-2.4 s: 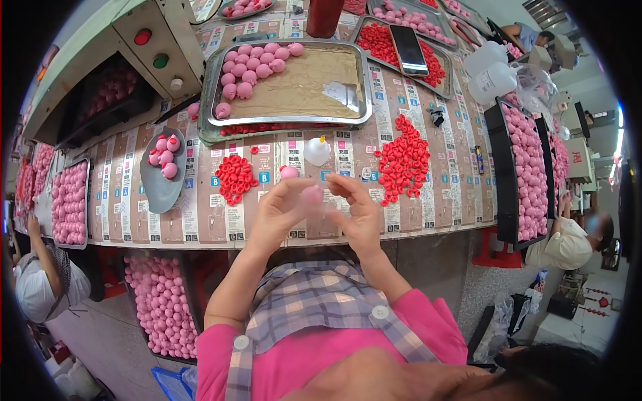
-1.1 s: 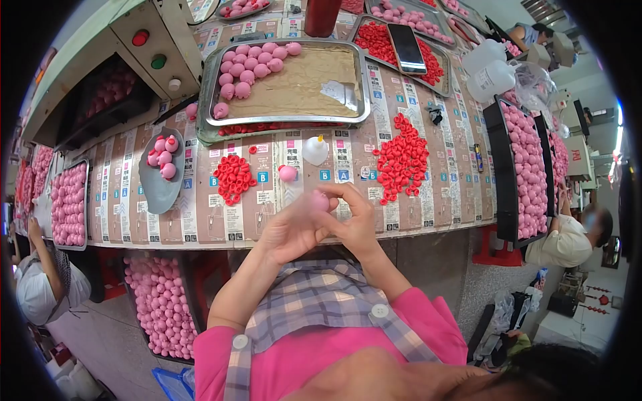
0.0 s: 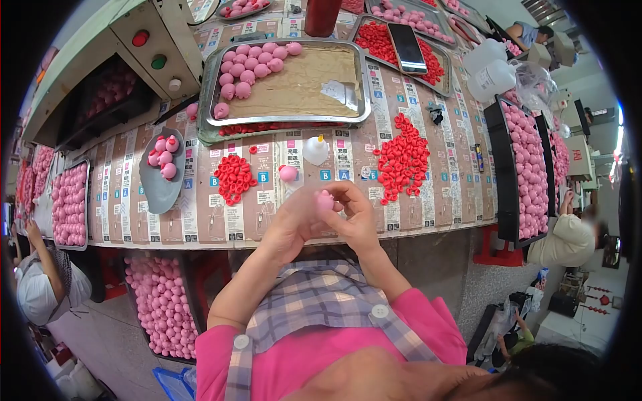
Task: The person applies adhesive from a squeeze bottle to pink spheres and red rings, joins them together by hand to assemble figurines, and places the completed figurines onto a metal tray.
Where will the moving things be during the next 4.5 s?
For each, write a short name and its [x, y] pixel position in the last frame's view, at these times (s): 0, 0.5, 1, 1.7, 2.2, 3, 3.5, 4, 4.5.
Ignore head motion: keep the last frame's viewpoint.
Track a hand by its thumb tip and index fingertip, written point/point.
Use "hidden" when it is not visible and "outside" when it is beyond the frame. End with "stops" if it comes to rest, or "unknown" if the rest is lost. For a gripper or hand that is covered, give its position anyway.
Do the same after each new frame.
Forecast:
pink figurine sphere: [324, 202] [322, 210] [319, 214] [308, 206] [306, 206] [283, 192] stops
left hand: [306, 192]/[326, 187] [329, 225]/[318, 193] [326, 226]/[316, 199] [304, 216]/[303, 193] [305, 215]/[301, 193] [288, 202]/[275, 182] [273, 197]/[264, 180] [309, 215]/[314, 204] [284, 199]/[291, 191]
right hand: [320, 212]/[325, 190] [326, 210]/[327, 196] [325, 212]/[324, 203] [305, 214]/[312, 198] [305, 213]/[313, 197] [384, 155]/[385, 151] [377, 155]/[382, 151] [319, 209]/[319, 205] [311, 157]/[320, 137]

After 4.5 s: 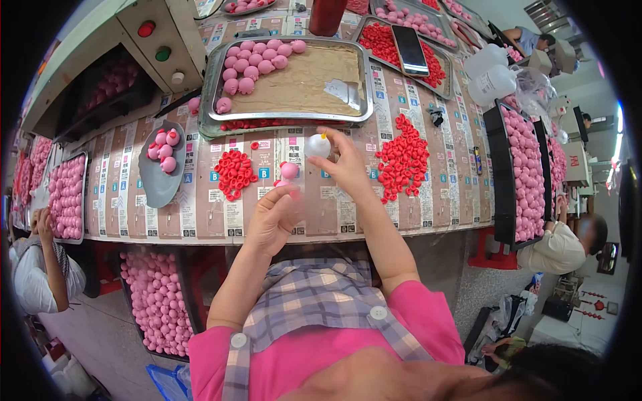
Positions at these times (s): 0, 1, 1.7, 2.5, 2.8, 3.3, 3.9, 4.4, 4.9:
pink figurine sphere: [282, 185] [282, 185] [282, 185] [282, 185] [282, 185] [282, 185] [282, 185] [279, 187] [323, 186]
small white glue bottle with yellow nozzle: [318, 147] [364, 203] [358, 202] [357, 201] [357, 200] [366, 191] [335, 144] stops
small red plastic ring: [294, 194] hidden hidden hidden hidden [290, 188] [237, 181] [232, 183] [289, 191]
left hand: [286, 195]/[293, 188] [291, 196]/[299, 187] [288, 191]/[297, 185] [289, 194]/[298, 187] [290, 194]/[300, 188] [282, 190]/[289, 184] [226, 183]/[234, 171] [223, 186]/[231, 174] [283, 196]/[288, 188]
right hand: [313, 154]/[323, 135] [351, 215]/[374, 191] [342, 213]/[367, 191] unknown

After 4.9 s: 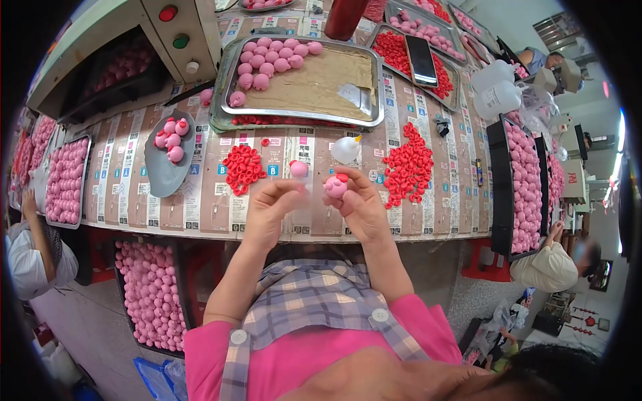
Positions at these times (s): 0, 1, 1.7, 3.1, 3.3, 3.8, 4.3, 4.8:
pink figurine sphere: [335, 186] [327, 201] [329, 197] [317, 187] [297, 196] [168, 138] [172, 141] [172, 141]
left hand: [294, 194]/[300, 185] [313, 210]/[313, 194] [324, 202]/[327, 184] [303, 203]/[302, 173] [303, 202]/[302, 169] [187, 142]/[175, 132] [273, 156]/[271, 147] [309, 179]/[310, 174]
right hand: [346, 193]/[339, 170] [329, 214]/[332, 190] [330, 200]/[333, 189] [314, 198]/[325, 175] [301, 206]/[305, 181] [349, 183]/[356, 166] [361, 164]/[374, 147] [391, 174]/[396, 171]

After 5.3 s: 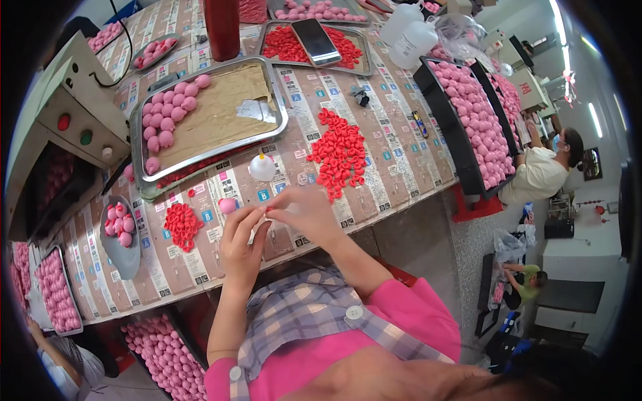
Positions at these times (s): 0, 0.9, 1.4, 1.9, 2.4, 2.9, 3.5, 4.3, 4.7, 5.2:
small white glue bottle with yellow nozzle: [262, 167] [340, 136] [414, 132] [414, 134] [414, 134] [414, 134] [414, 134] [414, 134] [417, 133] [415, 114]
blue and yellow utility knife: [420, 124] [420, 124] [420, 124] [421, 120] [443, 131] [441, 130] [439, 130] [434, 132] [433, 138] [433, 138]
left hand: [266, 222]/[262, 210] [233, 227]/[228, 218] [233, 223]/[227, 211] [229, 222]/[224, 211] [230, 225]/[226, 214] stops
right hand: [271, 214]/[272, 206] [331, 146]/[343, 135] [409, 138]/[420, 130] [416, 120]/[425, 120] [438, 125]/[444, 132] [440, 127]/[444, 131] [439, 128]/[443, 132] [439, 130]/[444, 130] [405, 134]/[418, 128] [403, 114]/[419, 109]

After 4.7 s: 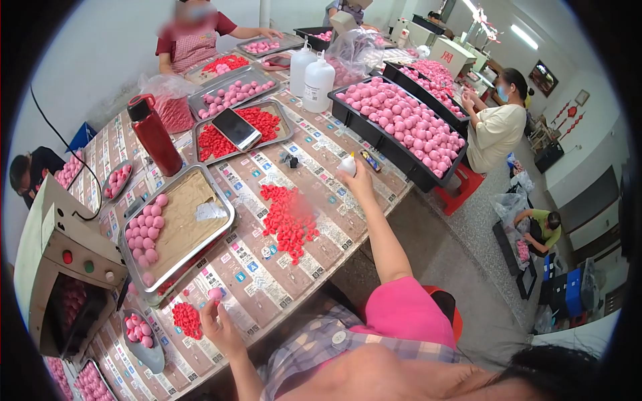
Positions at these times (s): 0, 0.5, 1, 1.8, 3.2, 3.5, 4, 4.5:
small white glue bottle with yellow nozzle: [347, 166] [339, 151] [306, 168] [306, 168] [339, 150] [333, 169] [276, 256] [276, 265]
small red plastic ring: hidden hidden [217, 303] [216, 304] [215, 303] [217, 303] [230, 293] [227, 294]
left hand: [220, 307]/[214, 300] [220, 308]/[213, 300] [221, 307]/[215, 301] [220, 309]/[213, 302] [219, 307]/[213, 301] [221, 306]/[215, 300] [229, 299]/[228, 291] [225, 300]/[223, 292]
right hand: [339, 172]/[350, 160] [333, 155]/[345, 143] [348, 171]/[328, 163] [403, 357]/[388, 389] [333, 156]/[340, 150] [329, 173]/[331, 164] [272, 264]/[264, 249] [267, 274]/[271, 258]

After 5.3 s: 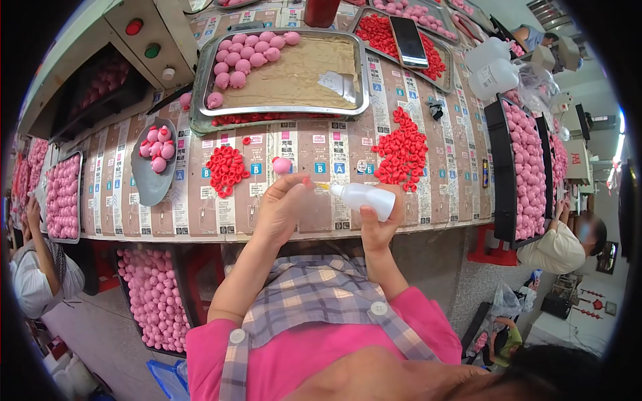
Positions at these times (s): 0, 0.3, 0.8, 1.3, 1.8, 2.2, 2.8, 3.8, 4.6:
pink figurine sphere: [282, 165] [282, 165] [282, 165] [282, 165] [282, 165] [282, 165] [282, 162] [327, 183] [326, 194]
small white glue bottle with yellow nozzle: [366, 199] [364, 199] [366, 199] [375, 193] [460, 159] stops
small red plastic ring: [306, 180] [306, 181] [305, 181] [301, 179] [285, 175] [255, 167] [234, 166] [309, 182] hidden
left hand: [299, 185]/[305, 176] [300, 185]/[306, 177] [298, 185]/[303, 175] [294, 183]/[298, 173] [277, 179]/[280, 168] [248, 171]/[255, 158] [226, 171]/[238, 162] [306, 188]/[308, 177] [310, 201]/[311, 189]
right hand: [360, 206]/[374, 191] [357, 206]/[371, 191] [357, 205]/[372, 191] [369, 194]/[381, 182] [448, 159]/[454, 153] [466, 164]/[486, 164] [284, 173]/[287, 163] [329, 193]/[329, 169] [327, 200]/[325, 181]

